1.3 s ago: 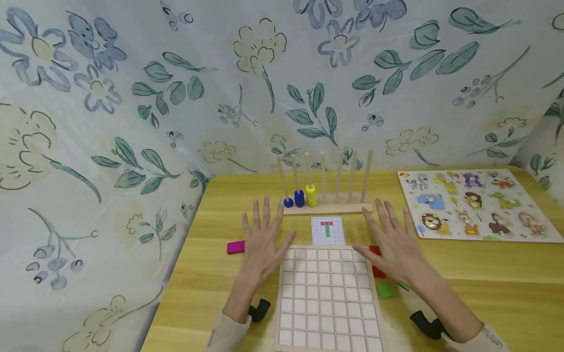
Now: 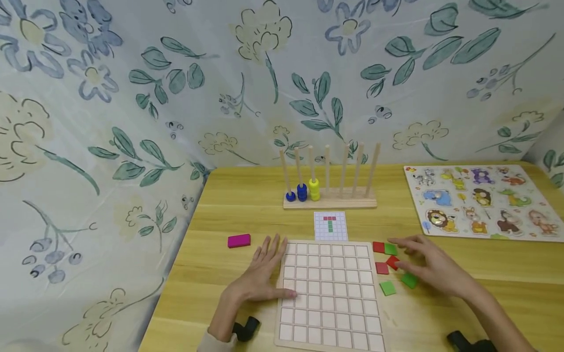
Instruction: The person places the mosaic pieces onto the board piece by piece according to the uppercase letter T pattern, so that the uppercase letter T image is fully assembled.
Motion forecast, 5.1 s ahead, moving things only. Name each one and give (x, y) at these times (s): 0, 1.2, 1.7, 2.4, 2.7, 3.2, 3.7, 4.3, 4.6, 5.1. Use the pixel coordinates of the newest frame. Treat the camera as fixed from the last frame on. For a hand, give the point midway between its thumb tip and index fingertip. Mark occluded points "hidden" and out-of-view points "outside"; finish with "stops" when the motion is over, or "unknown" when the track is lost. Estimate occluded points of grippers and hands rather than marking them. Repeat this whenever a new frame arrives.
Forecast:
red square mosaic tile: (393, 262) (393, 262) (393, 263) (397, 255) (376, 250) (343, 259) (340, 261) stops
left hand: (295, 265) (289, 278) unknown
right hand: (397, 252) (398, 261) (398, 264) (403, 257) (382, 252) (345, 260) (344, 263) (342, 263) (360, 250) (392, 243)

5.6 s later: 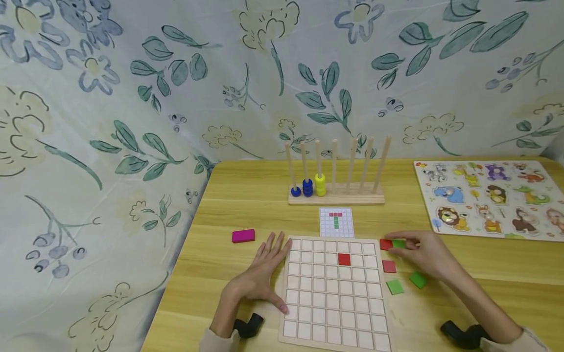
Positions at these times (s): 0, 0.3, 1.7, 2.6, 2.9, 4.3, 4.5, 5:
red square mosaic tile: (386, 244) (386, 243) (386, 242) (376, 241) (350, 250) (331, 258) stops
right hand: (392, 244) (391, 245) (392, 245) (384, 243) (356, 252) (337, 259) (348, 250) (390, 253)

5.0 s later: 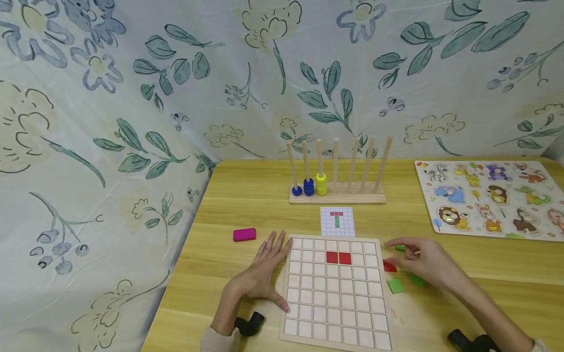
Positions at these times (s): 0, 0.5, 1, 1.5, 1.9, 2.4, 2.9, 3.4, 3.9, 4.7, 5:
red square mosaic tile: (389, 266) (388, 264) (389, 261) (390, 259) (379, 253) (325, 255) (320, 255) stops
right hand: (391, 251) (394, 265) (395, 264) (396, 262) (384, 256) (331, 256) (326, 259) (324, 258) (366, 240) (408, 246) (409, 247)

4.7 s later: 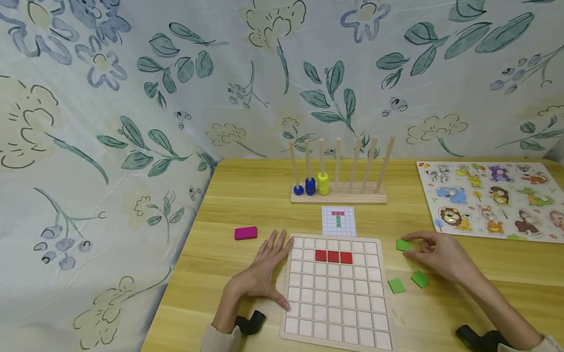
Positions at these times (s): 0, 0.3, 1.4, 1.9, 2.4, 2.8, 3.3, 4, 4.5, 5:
green square mosaic tile: (403, 244) (403, 245) (335, 270) stops
right hand: (409, 246) (411, 247) (341, 274) (338, 272) (359, 260) (413, 259) (428, 278) stops

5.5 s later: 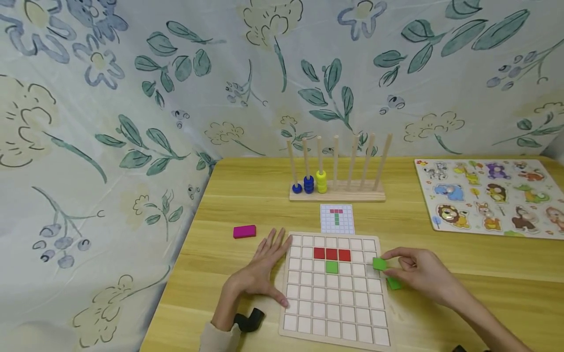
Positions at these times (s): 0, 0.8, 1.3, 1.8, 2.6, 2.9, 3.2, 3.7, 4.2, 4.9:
green square mosaic tile: (380, 264) (333, 281) stops
green square mosaic tile: (394, 284) (394, 284) (394, 284) (394, 284) (394, 284) (394, 284) (394, 284) (393, 284) (393, 273) (339, 285)
right hand: (387, 267) (340, 286) (340, 285) (339, 285) (393, 269) (402, 275) (401, 281) (400, 287) (399, 277) (346, 290)

